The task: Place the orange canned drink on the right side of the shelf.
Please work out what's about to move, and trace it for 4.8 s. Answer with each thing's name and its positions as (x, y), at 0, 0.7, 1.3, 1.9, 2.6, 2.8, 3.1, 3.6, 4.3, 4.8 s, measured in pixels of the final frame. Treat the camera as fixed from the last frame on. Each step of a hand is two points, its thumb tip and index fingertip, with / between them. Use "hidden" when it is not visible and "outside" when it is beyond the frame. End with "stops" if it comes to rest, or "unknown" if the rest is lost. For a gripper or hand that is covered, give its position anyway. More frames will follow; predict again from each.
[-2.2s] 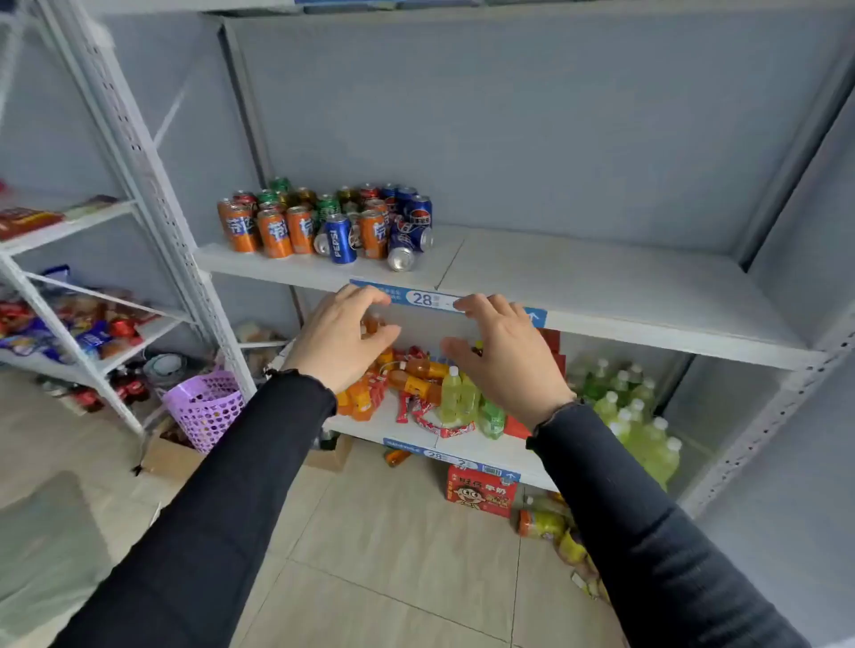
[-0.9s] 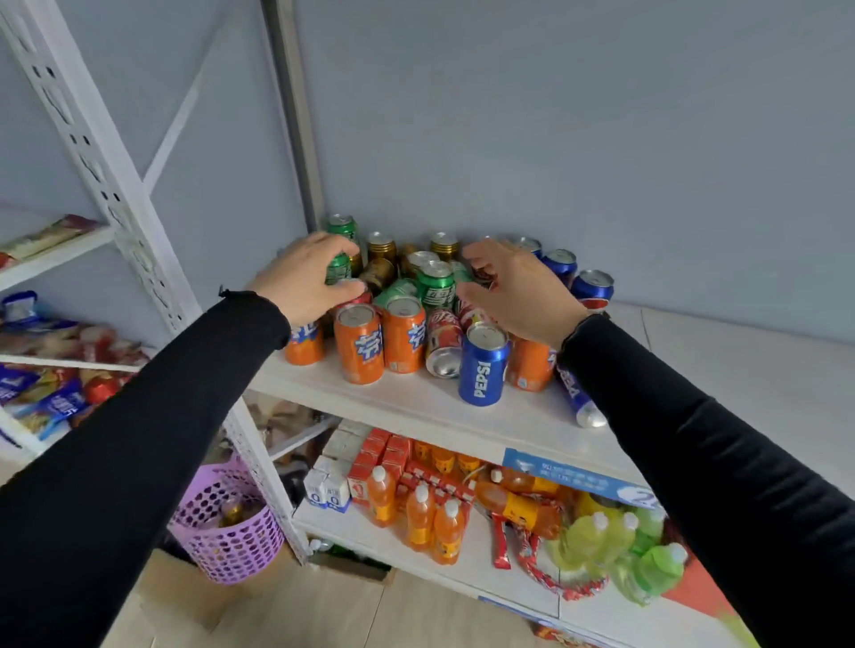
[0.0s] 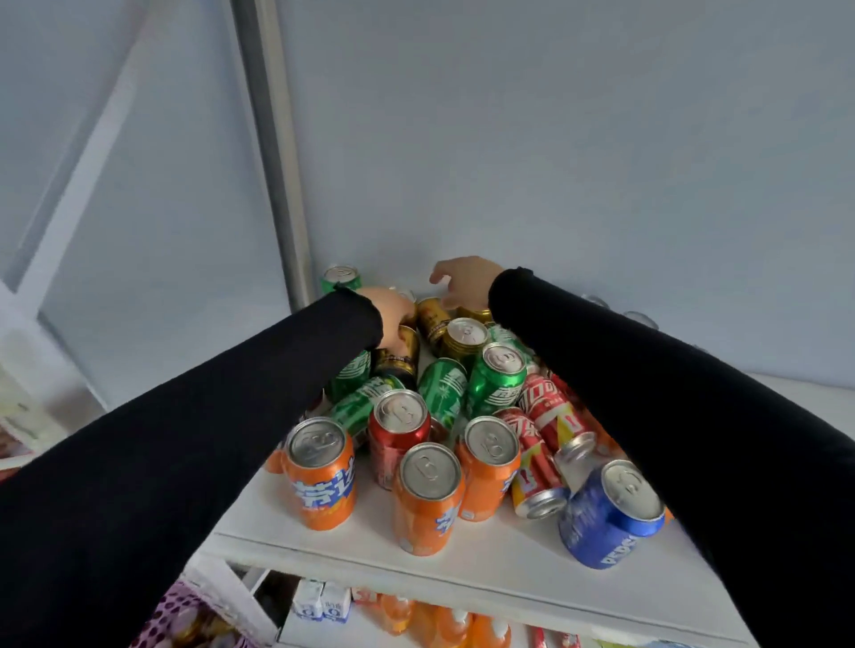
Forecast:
gold drink can: (398, 353) (401, 350) (403, 340) (403, 322) stops
gold drink can: (433, 322) (429, 317) (436, 316) (437, 301) stops
green Sprite can: (442, 391) (442, 391) (442, 391) (441, 394) (443, 393) (443, 387) (445, 370) (438, 356) stops
green Sprite can: (361, 405) (361, 405) (361, 405) (361, 405) (361, 405) (361, 405) (361, 405) (361, 405) (363, 401) (395, 368)
red Coca-Cola can: (554, 417) (554, 417) (554, 417) (554, 417) (554, 417) (554, 417) (554, 417) (554, 417) (562, 426) (551, 386)
left hand: (408, 349)/(405, 319) (415, 367)/(404, 321) (403, 330)/(400, 323) (468, 395)/(428, 374) (466, 392)/(445, 358) (464, 390)/(447, 352) (458, 384)/(449, 332) (420, 357)/(429, 311) (379, 386)/(400, 378) (388, 388)/(383, 361)
right hand: (443, 305)/(436, 281) (436, 333)/(435, 309) (453, 304)/(456, 307) (514, 344)/(506, 326) (529, 373)/(492, 337) (522, 361)/(495, 316) (530, 348)/(516, 303) (547, 348)/(546, 332) (554, 430)/(540, 384) (567, 389)/(565, 363)

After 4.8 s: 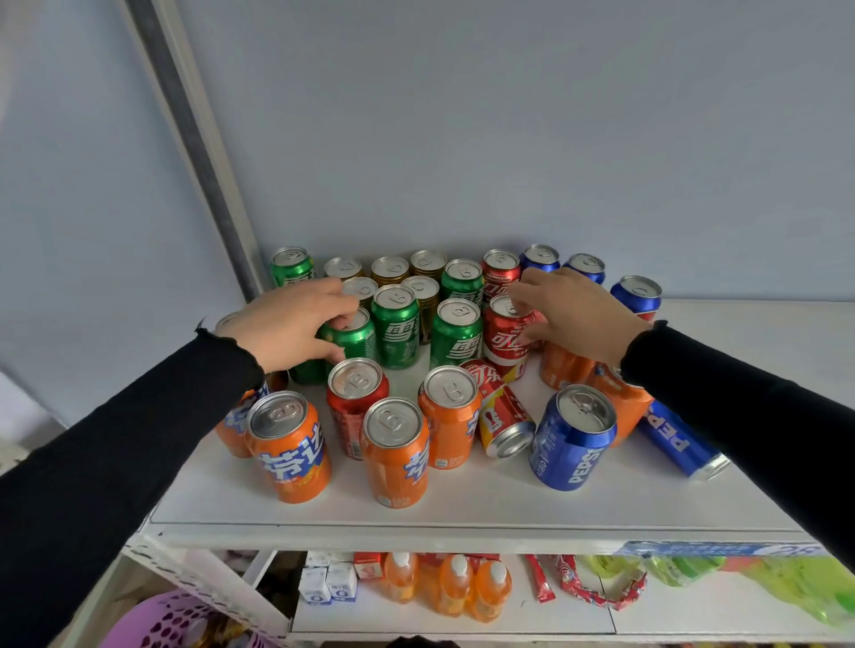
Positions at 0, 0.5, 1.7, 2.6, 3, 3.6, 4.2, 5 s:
blue Pepsi can: (684, 440) (684, 440) (684, 440) (684, 440) (684, 440) (697, 423) (697, 399) (688, 397)
blue Pepsi can: hidden (646, 361) (646, 361) (646, 361) (646, 361) (662, 362) (657, 346) (680, 341)
blue Pepsi can: (636, 295) (636, 295) (636, 295) (636, 295) (644, 317) (631, 302) stops
green Sprite can: (350, 337) (380, 343) stops
red Coca-Cola can: (498, 410) (498, 410) (479, 400) (494, 366) (486, 363) stops
red Coca-Cola can: (530, 326) (530, 326) (557, 318) (538, 291) stops
left hand: (347, 357)/(337, 331) (458, 344)/(446, 324) (512, 414)/(492, 361) (532, 343)/(525, 347) (754, 391)/(693, 342) (732, 422)/(678, 375) (688, 410)/(705, 388) (621, 422)/(599, 372)
right hand: (520, 332)/(515, 308) (557, 280)/(547, 276) (555, 314)/(516, 311) (593, 272)/(570, 264) (683, 304)/(666, 298) (671, 373)/(648, 352) (671, 384)/(660, 342) (774, 366)/(772, 324)

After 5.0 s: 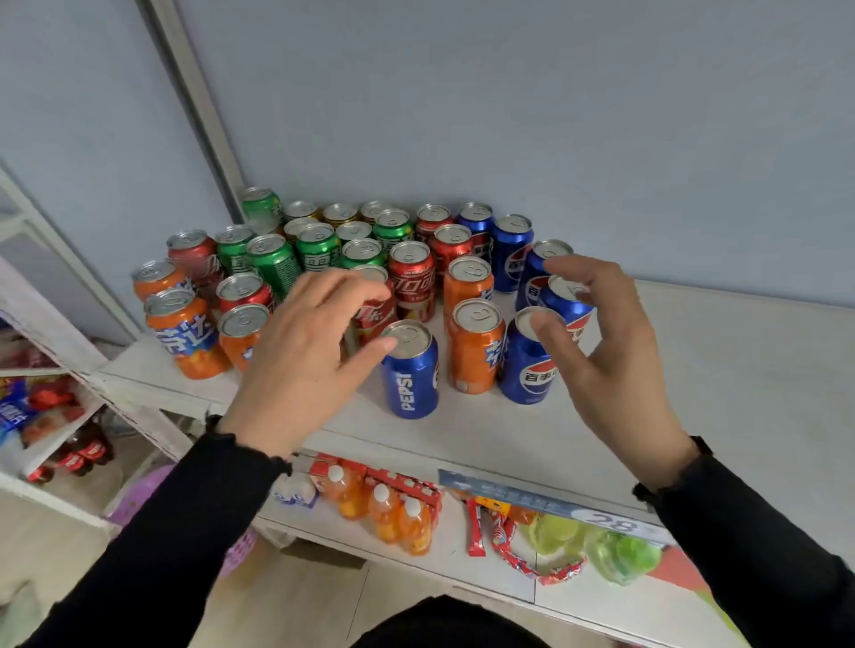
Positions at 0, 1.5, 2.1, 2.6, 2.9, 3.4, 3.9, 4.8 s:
orange Fanta can: (243, 334) (253, 356) (516, 449) outside outside outside outside outside
orange Fanta can: hidden (318, 340) (614, 475) outside outside outside outside outside
left hand: (391, 339)/(384, 295) (266, 375)/(236, 325) (546, 500)/(527, 397) outside outside outside outside outside
right hand: (544, 311)/(552, 270) (284, 383)/(329, 337) (564, 518)/(626, 479) outside outside outside outside outside

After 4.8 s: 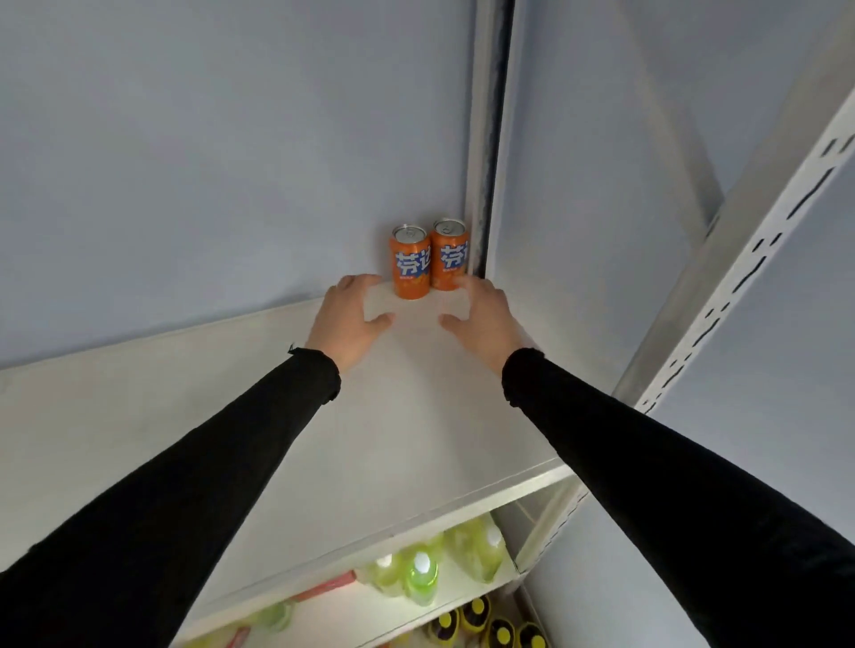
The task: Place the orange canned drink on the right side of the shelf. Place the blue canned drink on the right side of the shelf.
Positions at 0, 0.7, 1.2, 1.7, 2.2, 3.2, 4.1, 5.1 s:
blue Pepsi can: outside outside outside outside outside (276, 307) (316, 278) (315, 276)
blue Pepsi can: outside outside outside outside outside (356, 285) (359, 267) (356, 268)
left hand: (390, 316)/(376, 280) outside outside outside outside (287, 317)/(271, 273) (324, 285)/(316, 250) outside
right hand: (442, 317)/(456, 286) (76, 587)/(77, 509) outside outside outside (340, 310)/(372, 281) (354, 295)/(371, 276) outside

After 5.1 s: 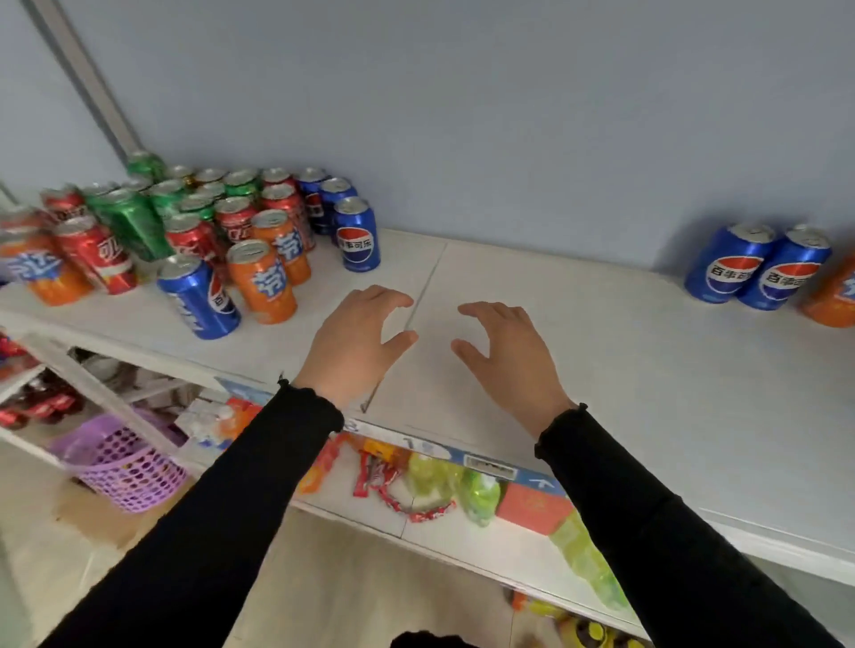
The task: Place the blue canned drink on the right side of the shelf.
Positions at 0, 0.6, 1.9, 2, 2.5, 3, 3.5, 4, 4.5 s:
blue Pepsi can: (199, 297) (199, 297) (191, 286) (193, 291) (382, 364) (713, 411) (750, 314) (748, 291) (754, 290)
blue Pepsi can: (355, 234) (355, 234) (358, 252) (362, 264) (528, 375) outside (827, 329) (814, 299) (817, 300)
left hand: (412, 330)/(409, 301) (168, 323)/(164, 295) (204, 306)/(173, 253) (204, 315)/(172, 260) (389, 399)/(374, 321) (739, 456)/(721, 362) (771, 336)/(767, 274) (762, 311)/(755, 254) (759, 315)/(747, 258)
right hand: (458, 339)/(463, 307) (267, 327)/(291, 283) (334, 268)/(378, 258) (337, 281)/(384, 270) (489, 392)/(544, 381) (801, 491)/outside (789, 346)/(845, 327) (781, 322)/(827, 296) (777, 330)/(836, 305)

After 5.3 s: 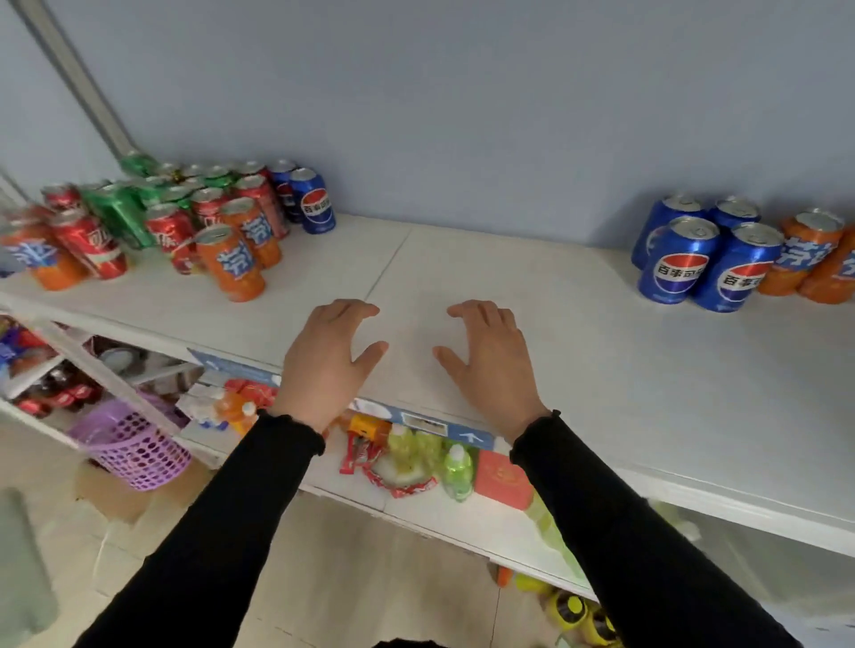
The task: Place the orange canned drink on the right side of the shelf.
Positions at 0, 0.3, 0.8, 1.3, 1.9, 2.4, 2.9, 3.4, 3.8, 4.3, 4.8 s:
orange Fanta can: (251, 231) (251, 231) (251, 231) (250, 223) (273, 232) (481, 306) (758, 350) (828, 308) (824, 284) (836, 282) (853, 277)
orange Fanta can: (231, 262) (231, 262) (231, 262) (255, 264) (294, 275) (551, 363) outside outside outside outside outside
left hand: (381, 340)/(375, 308) (212, 353)/(206, 320) (184, 284)/(178, 247) (236, 239)/(224, 196) (279, 253)/(263, 196) (480, 345)/(485, 268) (757, 394)/(797, 302) (821, 341)/(841, 260) (818, 312)/(816, 239) (812, 301)/(828, 235) (648, 338)/(648, 295)
right hand: (441, 345)/(451, 312) (295, 348)/(308, 314) (232, 297)/(263, 253) (236, 288)/(270, 261) (275, 300)/(317, 277) (507, 384)/(564, 376) (786, 428)/outside (838, 356)/outside (834, 320)/outside (845, 315)/outside (732, 350)/(751, 312)

